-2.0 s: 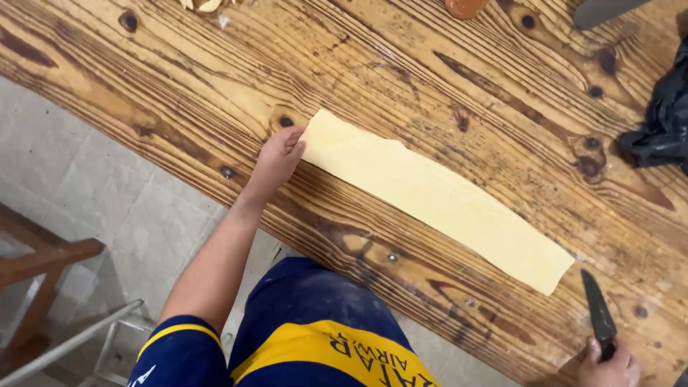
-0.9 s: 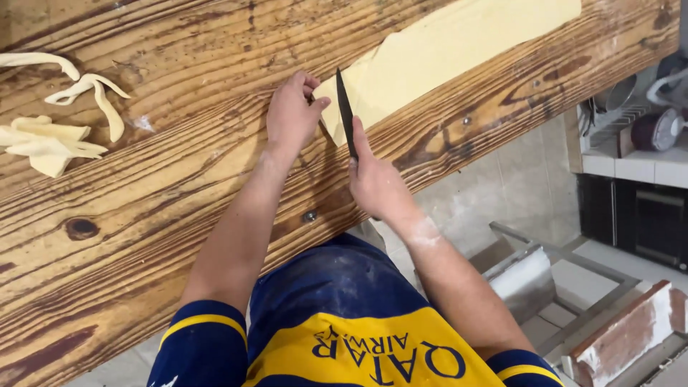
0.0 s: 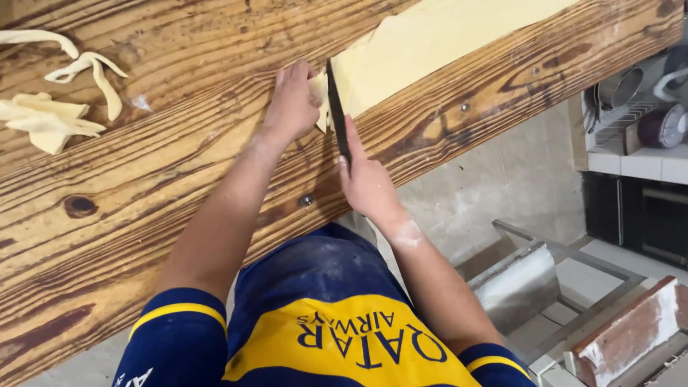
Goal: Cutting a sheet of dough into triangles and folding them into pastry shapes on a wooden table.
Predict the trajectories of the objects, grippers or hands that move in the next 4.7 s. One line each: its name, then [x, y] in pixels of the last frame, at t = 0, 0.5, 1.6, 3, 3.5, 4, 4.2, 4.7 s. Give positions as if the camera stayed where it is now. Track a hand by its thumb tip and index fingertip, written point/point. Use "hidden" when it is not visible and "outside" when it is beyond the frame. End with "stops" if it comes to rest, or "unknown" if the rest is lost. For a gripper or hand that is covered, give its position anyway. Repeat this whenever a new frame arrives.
dark kitchen knife: [340, 129] [375, 165] [381, 86] [404, 84] [387, 80] [417, 75] [419, 95] [451, 70]
pointed dough offcut: [319, 99] [255, 167] [120, 116] stops
left hand: [312, 103]/[314, 84] [260, 172]/[249, 143] [368, 114]/[341, 84] [380, 89]/[372, 54] [379, 82]/[373, 45] [381, 84]/[376, 48] [380, 83]/[376, 48] [403, 100]/[394, 67]
right hand: [341, 161]/[352, 118] [373, 187]/[382, 150] [413, 107]/[382, 85] [407, 108]/[409, 70] [384, 118]/[394, 82] [425, 93]/[413, 51] [440, 128]/[419, 86] [468, 105]/[451, 71]

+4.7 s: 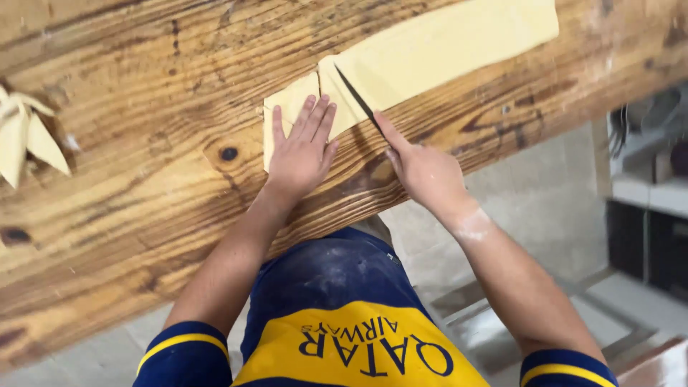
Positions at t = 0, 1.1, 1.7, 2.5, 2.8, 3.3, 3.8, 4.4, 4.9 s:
dark kitchen knife: [373, 116] [382, 97] [438, 138] [392, 81] [384, 80] [395, 88] [434, 173] [440, 64] [430, 61]
left hand: [337, 139]/[331, 102] [363, 110]/[339, 82] [359, 108]/[338, 77] [382, 78]/[375, 41] [380, 79]/[374, 41] [382, 82]/[377, 43] [389, 90]/[380, 52] [427, 110]/[411, 74] [428, 84]/[406, 57]
right hand: [390, 155]/[375, 116] [395, 111]/[372, 82] [464, 157]/[434, 130] [393, 113]/[396, 68] [378, 122]/[392, 84] [397, 113]/[402, 68] [441, 194]/[433, 151] [468, 96]/[442, 63] [462, 90]/[434, 60]

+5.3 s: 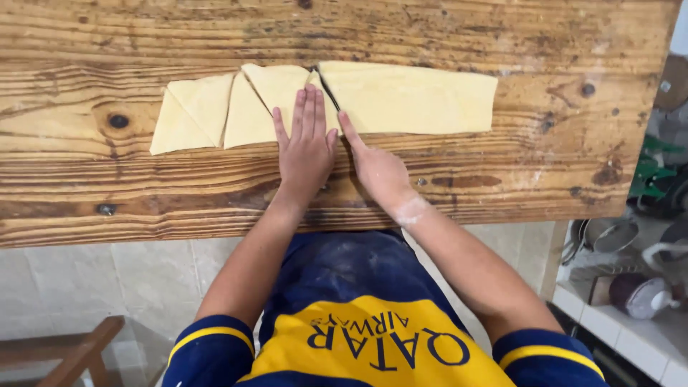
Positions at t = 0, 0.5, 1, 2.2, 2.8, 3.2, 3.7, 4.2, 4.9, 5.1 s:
dark kitchen knife: [339, 110] [386, 121] [369, 106] [355, 151] [418, 134] [421, 111] [410, 112] [425, 105] [448, 169] [460, 191]
left hand: [337, 130]/[322, 93] [327, 112]/[323, 89] [352, 111]/[359, 75] [356, 107]/[370, 73] [366, 154]/[387, 129] [389, 144]/[397, 118] [409, 126]/[398, 90] [408, 131]/[399, 96] [420, 98]/[410, 64] [438, 91]/[421, 64]
right hand: [360, 155]/[345, 115] [385, 156]/[383, 112] [356, 137]/[378, 99] [350, 175]/[367, 136] [420, 165]/[421, 123] [436, 145]/[420, 106] [425, 151]/[417, 114] [439, 127]/[421, 94] [482, 203]/[454, 164] [463, 216]/[461, 178]

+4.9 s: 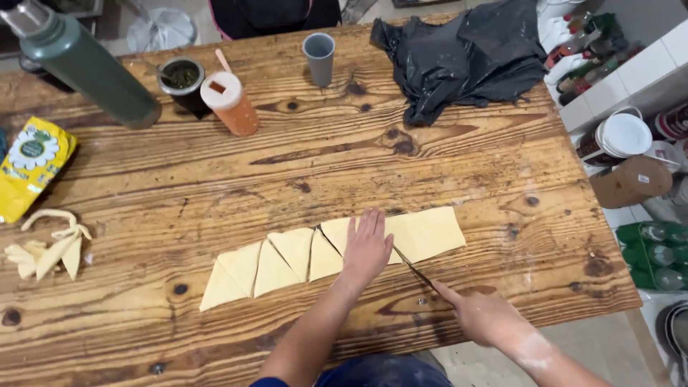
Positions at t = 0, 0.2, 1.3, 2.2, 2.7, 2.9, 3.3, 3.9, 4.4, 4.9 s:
dark kitchen knife: [428, 282] [446, 300] [422, 261] [415, 234] [414, 235] [426, 243] [421, 241] [463, 243] [459, 228] [456, 226]
left hand: [392, 232]/[380, 210] [405, 224]/[389, 208] [384, 236]/[371, 213] [408, 232]/[408, 209] stops
right hand: [464, 307]/[433, 277] [454, 322]/[444, 288] [418, 289]/[428, 257] [408, 258]/[418, 228] [407, 261]/[423, 233] [421, 257]/[431, 228] [420, 258]/[423, 229] [461, 269]/[468, 238] [479, 256]/[462, 229] [481, 249]/[457, 226]

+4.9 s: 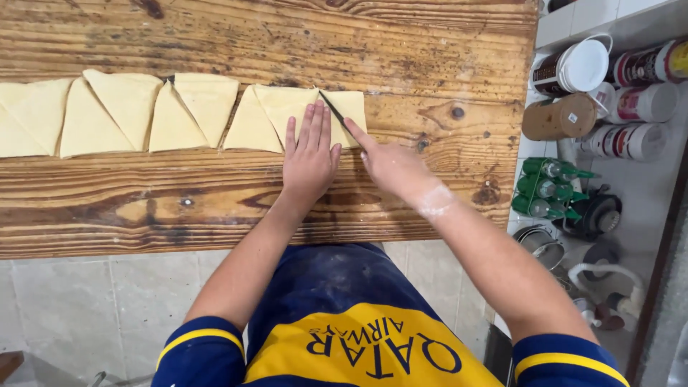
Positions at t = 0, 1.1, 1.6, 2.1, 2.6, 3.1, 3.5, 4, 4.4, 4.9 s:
dark kitchen knife: [344, 124] [399, 159] [414, 177] [427, 179] [415, 138] [402, 117] [397, 111] [419, 114] [442, 132] [440, 137]
blunt dough wedge: hidden [360, 113] [383, 122] [396, 102] [387, 105] [385, 103] [380, 100] [380, 120] [360, 137] [342, 167]
left hand: [340, 145]/[330, 111] [358, 108]/[344, 79] [384, 134]/[377, 117] [389, 99]/[387, 87] [380, 100]/[377, 89] [380, 105]/[372, 88] [380, 108]/[372, 88] [374, 134]/[376, 112] [358, 138]/[368, 118] [338, 158]/[354, 145]
right hand: [363, 159]/[346, 124] [399, 185]/[401, 147] [414, 197]/[426, 166] [426, 197]/[441, 169] [418, 169]/[424, 134] [403, 147]/[407, 109] [398, 141]/[403, 103] [418, 148]/[425, 108] [432, 166]/[447, 131] [366, 170]/[344, 159]

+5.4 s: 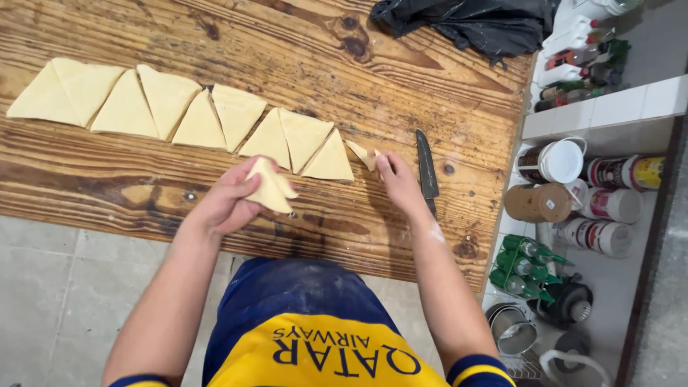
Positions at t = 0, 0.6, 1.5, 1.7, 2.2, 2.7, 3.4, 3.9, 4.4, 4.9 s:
blunt dough wedge: [269, 186] [117, 201] outside outside outside outside outside hidden hidden hidden
small dough sliver: [362, 155] [317, 146] outside hidden hidden hidden hidden hidden hidden hidden
left hand: [262, 178]/[278, 172] [86, 201]/[107, 181] outside outside outside outside outside outside [37, 109]/[29, 92] [94, 112]/[39, 77]
right hand: [374, 160]/[367, 159] [360, 168]/[368, 153] outside outside [40, 77]/[48, 73] outside [92, 151]/[105, 133] [268, 171]/[279, 167] [327, 167]/[347, 170] [356, 161]/[385, 153]

